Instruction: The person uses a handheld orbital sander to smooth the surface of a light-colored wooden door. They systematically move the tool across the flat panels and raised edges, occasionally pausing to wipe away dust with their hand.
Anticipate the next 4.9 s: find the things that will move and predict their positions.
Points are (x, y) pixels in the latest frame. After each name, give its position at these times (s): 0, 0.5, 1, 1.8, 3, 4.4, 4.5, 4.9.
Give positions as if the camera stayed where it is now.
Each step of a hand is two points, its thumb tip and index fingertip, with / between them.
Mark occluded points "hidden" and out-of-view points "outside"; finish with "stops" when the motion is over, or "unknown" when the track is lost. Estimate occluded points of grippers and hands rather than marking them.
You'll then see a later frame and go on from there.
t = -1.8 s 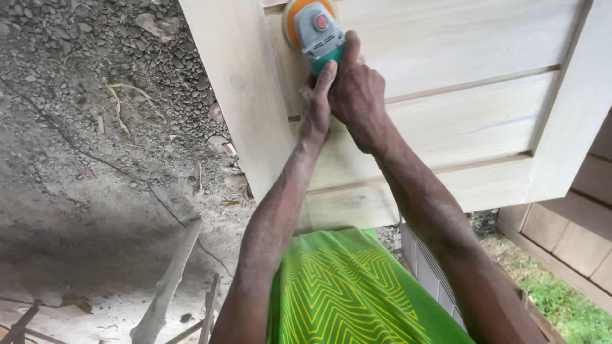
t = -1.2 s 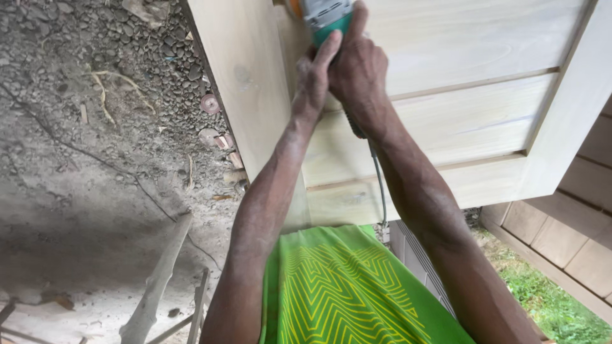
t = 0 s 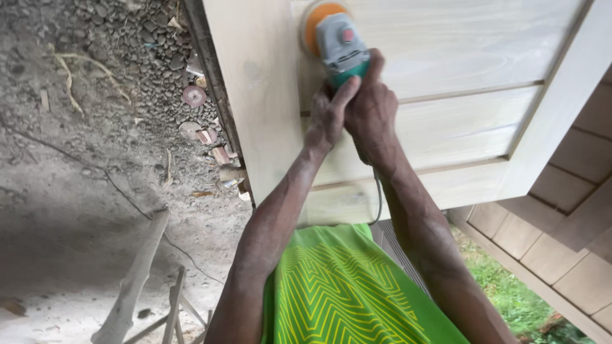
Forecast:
teal and grey sander with orange disc: (350, 72) (370, 44) (351, 65) (351, 118) (364, 103) (341, 112) (338, 130) (347, 144)
left hand: (354, 80)/(352, 70) (374, 58)/(367, 59) (353, 76)/(350, 72) (353, 132)/(348, 120) (366, 116)/(361, 105) (342, 123)/(339, 116) (339, 140)/(336, 131) (353, 157)/(347, 147)
right hand: (331, 85)/(373, 54) (347, 59)/(393, 35) (330, 78)/(374, 52) (329, 131)/(374, 107) (341, 113)/(386, 91) (319, 122)/(363, 100) (316, 138)/(361, 116) (332, 155)/(372, 135)

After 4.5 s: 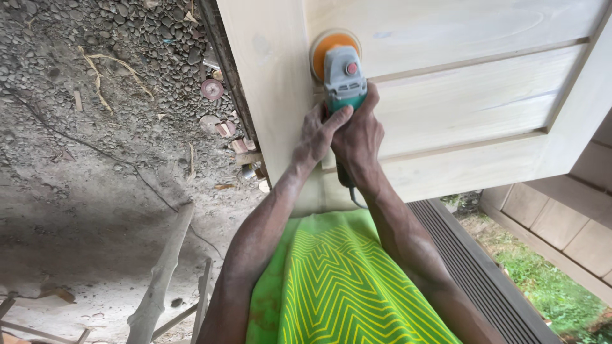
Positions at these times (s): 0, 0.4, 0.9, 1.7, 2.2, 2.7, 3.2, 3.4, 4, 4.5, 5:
teal and grey sander with orange disc: (347, 99) (358, 115) (352, 105) (374, 87) (355, 95) (499, 69) (443, 63) (400, 74) (505, 67) (509, 67) (490, 75)
left hand: (348, 109)/(346, 102) (364, 128)/(358, 119) (360, 116)/(356, 102) (384, 95)/(380, 81) (372, 101)/(369, 86) (345, 63)/(332, 43) (314, 20)/outside (321, 19)/outside (330, 28)/outside (329, 28)/outside (320, 17)/outside
right hand: (325, 110)/(370, 82) (342, 128)/(385, 103) (344, 120)/(382, 90) (368, 94)/(403, 64) (361, 104)/(391, 72) (471, 90)/(524, 66) (424, 83)/(474, 60) (392, 97)/(433, 63) (480, 87)/(532, 64) (488, 83)/(534, 62) (478, 93)/(523, 66)

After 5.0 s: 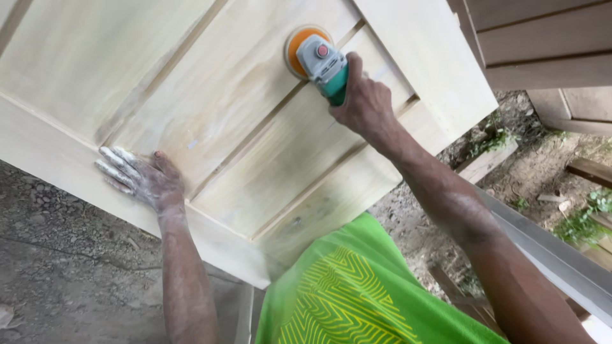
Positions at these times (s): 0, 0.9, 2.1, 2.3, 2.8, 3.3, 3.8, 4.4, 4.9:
teal and grey sander with orange disc: (332, 77) (284, 114) (323, 73) (310, 96) (335, 99) (339, 91) (356, 64) (318, 101) (317, 96)
left hand: (155, 146)/(110, 143) (297, 123)/(300, 113) (331, 83)/(331, 74) (323, 102)/(323, 92) (348, 106)/(345, 93) (353, 97)/(350, 86) (364, 75)/(359, 66) (331, 110)/(330, 92) (329, 106)/(331, 90)
right hand: (336, 96)/(354, 51) (295, 132)/(301, 85) (315, 91)/(342, 51) (309, 112)/(334, 67) (329, 114)/(357, 75) (333, 105)/(363, 68) (337, 81)/(371, 42) (320, 118)/(338, 72) (317, 108)/(333, 68)

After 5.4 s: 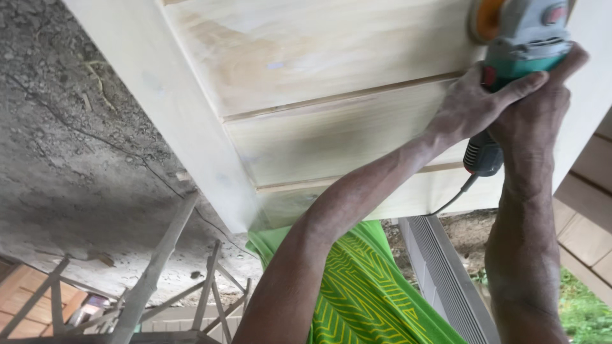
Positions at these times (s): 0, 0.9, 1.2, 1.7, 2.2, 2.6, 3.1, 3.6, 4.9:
teal and grey sander with orange disc: (524, 65) (289, 100) (450, 55) (417, 51) (249, 82) (389, 34) (246, 83) (252, 73) outside
left hand: (537, 85)/(512, 72) (295, 114)/(313, 93) (456, 79)/(451, 59) (417, 76)/(413, 64) (257, 95)/(275, 76) (390, 61)/(393, 48) (253, 96)/(273, 79) (259, 82)/(277, 61) (503, 14)/(471, 4)
right hand: (487, 85)/(547, 55) (296, 117)/(312, 69) (424, 72)/(477, 39) (388, 69)/(443, 36) (266, 101)/(274, 46) (361, 58)/(408, 18) (264, 98)/(270, 52) (272, 85)/(281, 37) (459, 15)/outside

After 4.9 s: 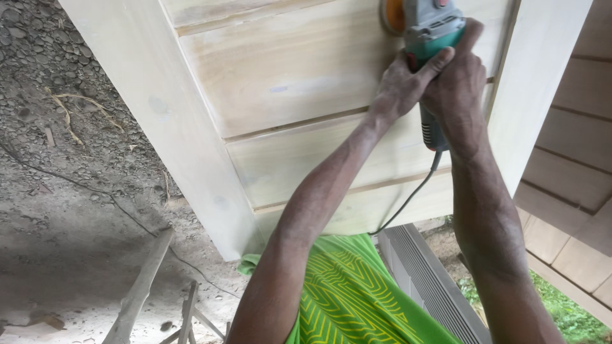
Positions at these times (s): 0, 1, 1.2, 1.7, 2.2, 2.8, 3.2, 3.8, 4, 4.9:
teal and grey sander with orange disc: (436, 42) (395, 42) (444, 33) (448, 2) (447, 5) (405, 94) (444, 46) (434, 35) (389, 43) (398, 76)
left hand: (446, 59)/(420, 50) (404, 54)/(402, 48) (453, 45)/(434, 35) (463, 16)/(439, 20) (465, 15)/(439, 25) (419, 104)/(407, 89) (449, 60)/(435, 53) (437, 48)/(425, 41) (411, 49)/(408, 46) (398, 99)/(383, 84)
right hand: (413, 59)/(460, 33) (387, 67)/(429, 28) (426, 46)/(470, 25) (429, 30)/(479, 2) (426, 32)/(473, 9) (396, 109)/(437, 85) (425, 62)/(469, 44) (418, 51)/(460, 30) (389, 64)/(425, 32) (396, 97)/(431, 63)

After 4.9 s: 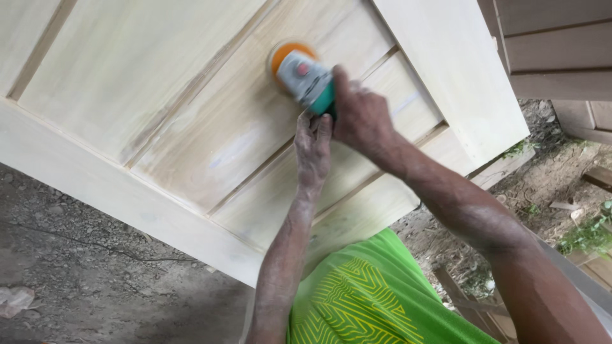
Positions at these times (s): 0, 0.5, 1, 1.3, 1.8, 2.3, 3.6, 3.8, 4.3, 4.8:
teal and grey sander with orange disc: (321, 96) (372, 62) (347, 68) (280, 129) (378, 61) (370, 71) (383, 49) (391, 62) (356, 109) (384, 85)
left hand: (328, 120)/(318, 104) (333, 88)/(304, 49) (251, 115)/(201, 95) (195, 153)/(142, 155) (237, 145)/(194, 140) (267, 139)/(223, 123) (391, 70)/(386, 70) (394, 81)/(389, 78) (363, 126)/(357, 114) (386, 104)/(379, 92)
right hand: (329, 114)/(344, 70) (361, 85)/(390, 42) (339, 95)/(366, 42) (302, 144)/(299, 98) (363, 83)/(393, 45) (363, 92)/(388, 53) (375, 69)/(404, 35) (378, 80)/(409, 48) (346, 126)/(373, 96) (363, 102)/(396, 68)

